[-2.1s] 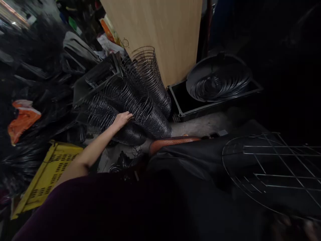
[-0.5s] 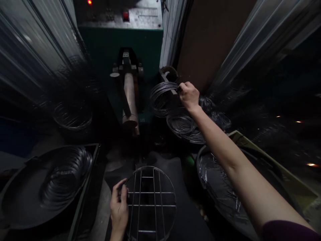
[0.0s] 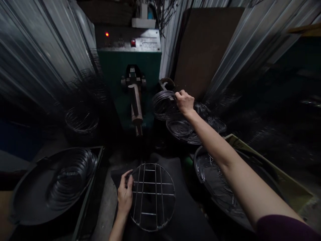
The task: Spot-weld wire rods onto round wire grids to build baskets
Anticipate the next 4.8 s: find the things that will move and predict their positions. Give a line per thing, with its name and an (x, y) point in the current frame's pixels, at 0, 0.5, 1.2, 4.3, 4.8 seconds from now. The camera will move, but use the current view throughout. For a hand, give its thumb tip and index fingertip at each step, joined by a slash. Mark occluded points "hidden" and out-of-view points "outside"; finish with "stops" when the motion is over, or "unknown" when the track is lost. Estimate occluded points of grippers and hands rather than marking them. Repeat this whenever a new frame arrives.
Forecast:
round wire grid / basket: (152, 197) (144, 202) (151, 193) stops
wire ring with two crossbars: hidden (166, 173) (151, 192) hidden hidden
thin curved wire piece: hidden hidden hidden (222, 120) (181, 158)
left hand: (131, 178)/(131, 172) (113, 179)/(127, 168) (131, 189)/(129, 179) unknown
right hand: (177, 97)/(174, 98) (163, 143)/(161, 141) (157, 170)/(152, 163) (225, 122)/(224, 123) (195, 161)/(195, 163)

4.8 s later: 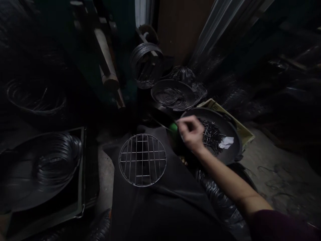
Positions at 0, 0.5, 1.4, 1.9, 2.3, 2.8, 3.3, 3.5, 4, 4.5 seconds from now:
round wire grid / basket: (142, 160) (144, 161) (143, 150) (144, 149) (145, 147) (148, 146) (143, 146) (145, 150) stops
right hand: (182, 123)/(181, 125) (162, 175)/(157, 171) (161, 141)/(159, 137) (161, 148)/(160, 140) (160, 151)/(159, 143) (155, 178)/(163, 155) (167, 152)/(165, 145) (161, 148)/(161, 140) (160, 147)/(159, 140) (164, 156)/(163, 149)

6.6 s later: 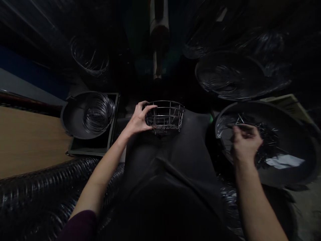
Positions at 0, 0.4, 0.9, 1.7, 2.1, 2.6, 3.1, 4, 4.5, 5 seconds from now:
round wire grid / basket: (165, 116) (163, 108) (159, 99) (158, 90) (157, 89) (156, 88) (157, 89) (157, 88) (156, 82) (153, 83)
short wire rod: (238, 124) (172, 118) hidden hidden hidden hidden hidden hidden hidden hidden
left hand: (157, 128)/(156, 107) (159, 119)/(159, 99) (152, 111)/(150, 90) (152, 101)/(151, 80) (153, 100)/(150, 78) (153, 94)/(149, 72) (152, 96)/(148, 73) (154, 92)/(149, 69) (153, 85)/(149, 63) (144, 93)/(130, 67)
right hand: (225, 128)/(225, 128) (172, 121)/(172, 120) (159, 108)/(154, 104) (159, 97)/(154, 92) (161, 94)/(157, 89) (163, 82)/(167, 86) (170, 70)/(169, 65) (169, 68)/(167, 63) (168, 59)/(169, 57) (196, 104)/(190, 110)

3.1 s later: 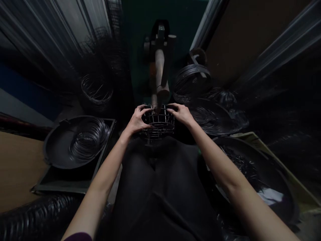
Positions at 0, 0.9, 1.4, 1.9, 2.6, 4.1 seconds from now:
round wire grid / basket: (158, 123) (157, 121) (156, 116) (155, 117) (153, 132) (158, 127)
left hand: (153, 128)/(152, 110) (155, 125)/(152, 107) (155, 119)/(153, 102) (147, 124)/(136, 103) (149, 141)/(148, 125) (153, 130)/(154, 115)
right hand: (169, 110)/(168, 106) (168, 108)/(166, 104) (167, 102)/(168, 100) (192, 140)/(186, 143) (151, 135)/(151, 135) (165, 128)/(161, 125)

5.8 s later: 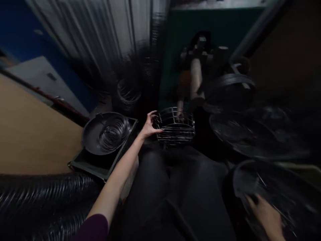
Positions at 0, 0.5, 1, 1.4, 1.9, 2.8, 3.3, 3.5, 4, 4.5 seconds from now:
round wire grid / basket: (174, 126) (175, 120) (173, 126) (179, 134) (181, 136) (181, 130) (179, 124) (180, 123) (176, 122) (170, 130)
short wire rod: hidden hidden hidden (212, 161) (182, 137) hidden hidden hidden hidden hidden
left hand: (164, 129)/(154, 111) (166, 130)/(158, 109) (166, 135)/(157, 113) (172, 143)/(175, 128) (174, 144)/(177, 128) (175, 133)/(177, 118) (176, 124)/(176, 110) (177, 120)/(176, 106) (166, 132)/(156, 112) (161, 139)/(162, 123)

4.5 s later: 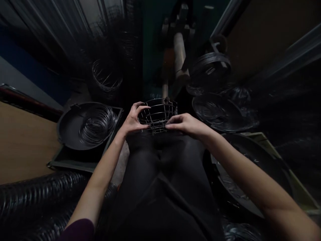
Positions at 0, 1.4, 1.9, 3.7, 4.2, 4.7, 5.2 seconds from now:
round wire grid / basket: (157, 116) (169, 117) (168, 114) (166, 99) (166, 107) (165, 116) (170, 121)
short wire rod: (165, 125) (169, 117) hidden hidden hidden hidden hidden
short wire rod: hidden hidden hidden hidden hidden (224, 143) (168, 124)
left hand: (149, 126)/(149, 109) (161, 125)/(165, 109) (161, 119)/(165, 104) (152, 120)/(146, 92) unknown
right hand: (164, 127)/(166, 127) (172, 123)/(168, 119) (172, 117)/(168, 113) (223, 173)/(225, 174) (230, 162)/(234, 164) (219, 139)/(218, 141) (170, 130)/(167, 123)

